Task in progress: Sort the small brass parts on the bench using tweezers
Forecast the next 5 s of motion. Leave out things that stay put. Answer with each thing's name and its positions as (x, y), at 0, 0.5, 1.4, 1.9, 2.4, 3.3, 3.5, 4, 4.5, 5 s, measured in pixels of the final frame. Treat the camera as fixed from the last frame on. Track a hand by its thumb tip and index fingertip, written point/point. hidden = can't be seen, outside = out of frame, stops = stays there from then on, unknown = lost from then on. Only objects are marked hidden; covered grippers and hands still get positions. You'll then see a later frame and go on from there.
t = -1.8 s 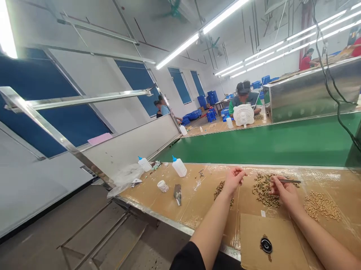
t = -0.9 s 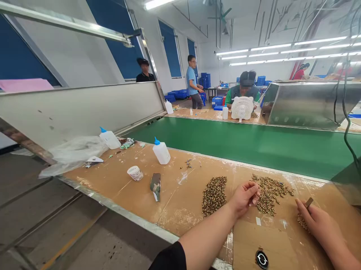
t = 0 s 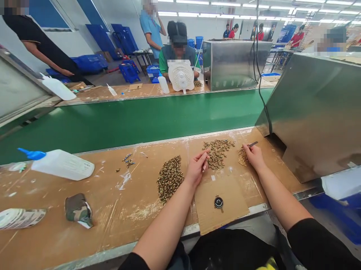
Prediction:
metal tweezers: (251, 146) (245, 147) (225, 156) (231, 149) (227, 153) (216, 154) (218, 154) (219, 148) (226, 150) (228, 152)
left hand: (208, 154)/(210, 151) (207, 153)/(207, 151) (213, 158)/(212, 164) (217, 159)/(215, 167) (212, 159)/(209, 164) (166, 151)/(162, 151) (170, 145)/(169, 152) (210, 152)/(203, 157) (212, 154)/(206, 162) (211, 155)/(210, 163)
right hand: (243, 144)/(241, 149) (239, 146)/(239, 151) (216, 155)/(215, 165) (223, 149)/(220, 156) (219, 152)/(218, 158) (208, 156)/(210, 163) (209, 155)/(210, 162) (212, 146)/(209, 151) (220, 147)/(215, 156) (220, 151)/(216, 157)

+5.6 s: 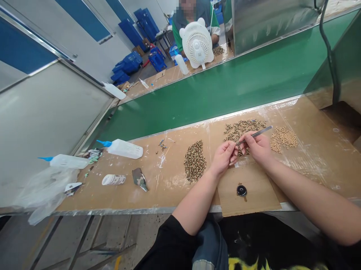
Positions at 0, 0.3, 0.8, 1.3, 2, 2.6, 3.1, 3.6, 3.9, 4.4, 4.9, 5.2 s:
left hand: (235, 143)/(236, 150) (234, 144)/(236, 151) (235, 142)/(234, 151) (232, 141)/(228, 152) (235, 144)/(233, 156) (235, 144)/(233, 156) (236, 143)/(234, 154) (236, 143)/(233, 153) (236, 143)/(234, 153) (237, 143)/(234, 153) (235, 140)/(238, 153) (235, 140)/(237, 152)
right hand: (244, 134)/(240, 142) (245, 134)/(240, 142) (244, 135)/(240, 142) (244, 135)/(240, 144) (241, 138)/(238, 146) (241, 138)/(239, 146) (241, 136)/(239, 145) (241, 137)/(239, 145) (241, 136)/(239, 145) (241, 135)/(239, 145) (238, 137)/(238, 147) (238, 138)/(236, 147)

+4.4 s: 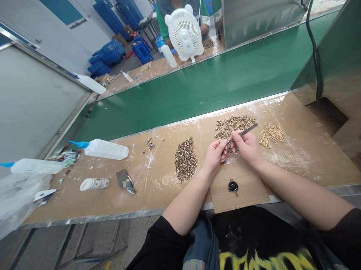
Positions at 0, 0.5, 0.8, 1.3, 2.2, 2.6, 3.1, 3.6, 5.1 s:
left hand: (227, 140)/(225, 150) (226, 137)/(229, 150) (225, 137)/(228, 149) (228, 138)/(229, 149) (228, 138)/(230, 149) (228, 138)/(229, 149) (228, 138)/(228, 150) (227, 138)/(225, 150) (226, 138)/(229, 139)

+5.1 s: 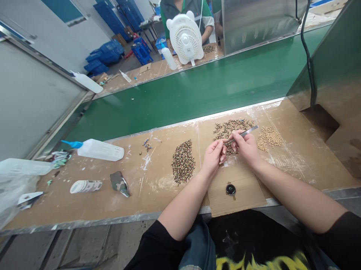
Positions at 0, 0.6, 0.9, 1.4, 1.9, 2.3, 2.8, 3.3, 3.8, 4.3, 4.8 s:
metal tweezers: (243, 134) (241, 136) (240, 136) (239, 136) (238, 136) (239, 134) (244, 133) (244, 130) (222, 154) (213, 164) (213, 163)
left hand: (224, 141)/(228, 142) (225, 141)/(225, 141) (224, 141)/(225, 141) (225, 141)/(226, 142) (227, 142)/(227, 143) (228, 143)/(227, 140) (225, 144)/(225, 139) (207, 140)/(205, 143) (178, 137)/(182, 140) (179, 136)/(184, 138) (180, 135)/(186, 135)
right hand: (232, 131)/(231, 140) (229, 135)/(229, 143) (229, 135)/(228, 142) (228, 133)/(228, 143) (228, 134)/(229, 143) (230, 132)/(229, 140) (234, 130)/(232, 139) (231, 132)/(230, 138) (212, 160)/(215, 161) (208, 167)/(207, 167) (208, 166)/(209, 167)

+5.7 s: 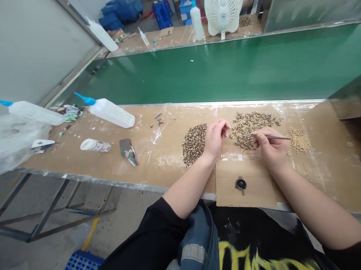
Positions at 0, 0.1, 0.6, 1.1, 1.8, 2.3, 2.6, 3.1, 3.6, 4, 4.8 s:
left hand: (225, 119)/(229, 131) (231, 122)/(235, 134) (246, 131)/(244, 139) (247, 132)/(240, 141) (245, 131)/(239, 140) (247, 133)/(241, 143) (247, 133)/(242, 143) (248, 132)/(241, 143) (249, 133)/(245, 142) (249, 132)/(244, 140) (246, 132)/(241, 142)
right hand: (257, 134)/(251, 136) (263, 131)/(256, 134) (262, 133)/(252, 136) (260, 134)/(254, 137) (258, 132)/(248, 136) (261, 130)/(249, 137) (261, 129)/(248, 138) (258, 127)/(247, 138) (261, 126)/(249, 137) (260, 131)/(249, 142) (259, 131)/(249, 135)

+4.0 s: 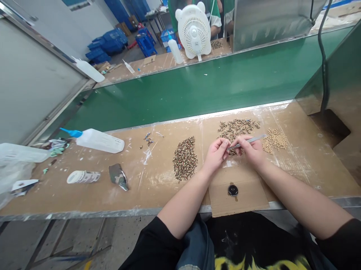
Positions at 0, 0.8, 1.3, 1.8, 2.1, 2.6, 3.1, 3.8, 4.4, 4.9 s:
metal tweezers: (249, 141) (249, 140) (247, 141) (245, 142) (245, 142) (244, 143) stops
right hand: (238, 138)/(233, 148) (238, 138)/(232, 142) (235, 138)/(230, 143) (233, 138)/(228, 146) (233, 139)/(229, 146) (232, 140)/(228, 148) (229, 144)/(226, 153) stops

